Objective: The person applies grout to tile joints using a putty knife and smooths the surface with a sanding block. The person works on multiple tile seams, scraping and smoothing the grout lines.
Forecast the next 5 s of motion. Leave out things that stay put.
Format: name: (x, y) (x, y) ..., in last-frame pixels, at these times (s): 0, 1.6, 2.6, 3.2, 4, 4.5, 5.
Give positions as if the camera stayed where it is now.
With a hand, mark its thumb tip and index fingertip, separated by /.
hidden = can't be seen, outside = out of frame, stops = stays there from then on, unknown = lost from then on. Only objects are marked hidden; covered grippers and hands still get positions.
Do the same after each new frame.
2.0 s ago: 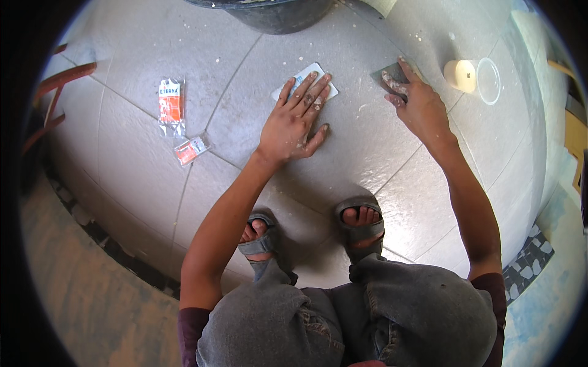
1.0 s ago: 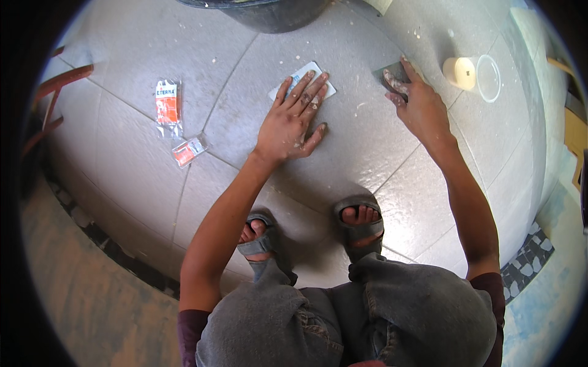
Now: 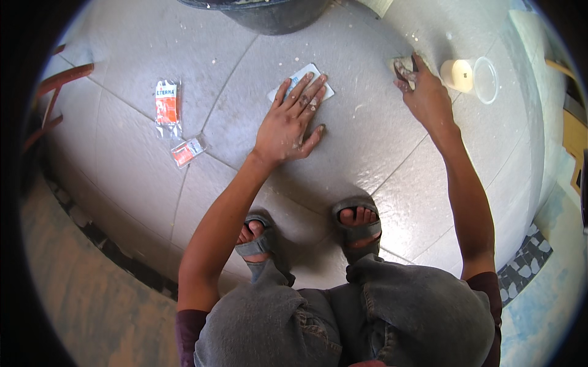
putty knife with red and black handle: (409, 73) (411, 156) (381, 161) (377, 153) stops
sandpaper piece with blue lettering: hidden (250, 125) (248, 140) stops
right hand: (398, 80)/(417, 55) (402, 168)/(432, 147) (379, 159)/(371, 168) (371, 152)/(367, 162) stops

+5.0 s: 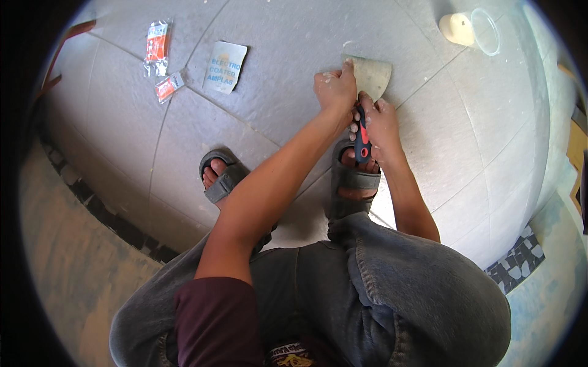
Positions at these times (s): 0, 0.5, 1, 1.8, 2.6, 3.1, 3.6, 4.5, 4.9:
putty knife with red and black handle: (367, 95) (370, 90) (367, 85) (370, 85) (379, 88) (372, 89) (379, 83) (368, 81) (375, 86)
left hand: (344, 60)/(345, 79) (352, 52)/(347, 70) (351, 49)/(343, 63) (352, 52)/(343, 64) (359, 52)/(345, 60) (355, 53)/(344, 64) (356, 48)/(365, 66) (350, 43)/(365, 63) (350, 46)/(364, 61)
right hand: (359, 91)/(355, 104) (363, 85)/(356, 100) (362, 80)/(357, 94) (362, 80)/(357, 93) (380, 85)/(362, 94) (370, 91)/(361, 100) (369, 82)/(365, 94) stops

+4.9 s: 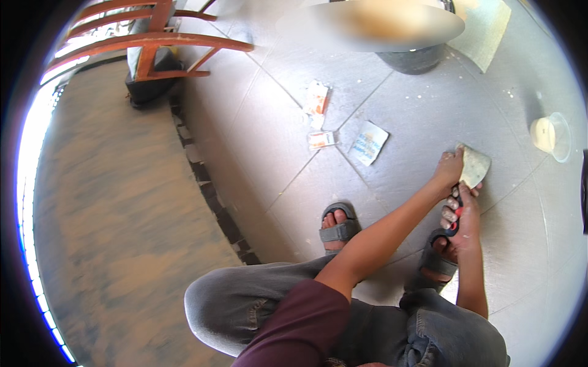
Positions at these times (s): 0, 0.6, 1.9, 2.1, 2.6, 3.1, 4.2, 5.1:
putty knife with red and black handle: (468, 182) (455, 178) (456, 169) (458, 166) (444, 155) (423, 135) (423, 132) (424, 129)
left hand: (454, 140)/(464, 156) (446, 139)/(460, 157) (449, 132)/(460, 148) (451, 126)/(461, 144) (434, 118)/(448, 133) (408, 102)/(426, 114) (409, 98)/(427, 112) (410, 97)/(426, 111)
right hand: (460, 177)/(454, 190) (449, 175)/(445, 188) (448, 166)/(444, 179) (451, 163)/(447, 176) (439, 154)/(437, 168) (414, 134)/(413, 145) (414, 131)/(412, 142) (415, 129)/(413, 139)

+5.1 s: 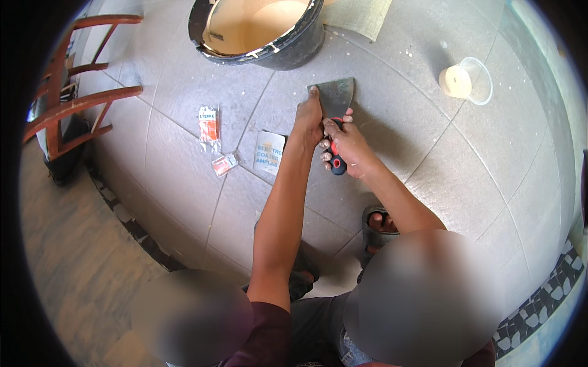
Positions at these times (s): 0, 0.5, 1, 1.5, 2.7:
left hand: (314, 88)/(335, 97) (308, 96)/(331, 104) (300, 94)/(323, 100) stops
right hand: (324, 121)/(324, 131) (318, 129)/(319, 139) (312, 126)/(314, 137) stops

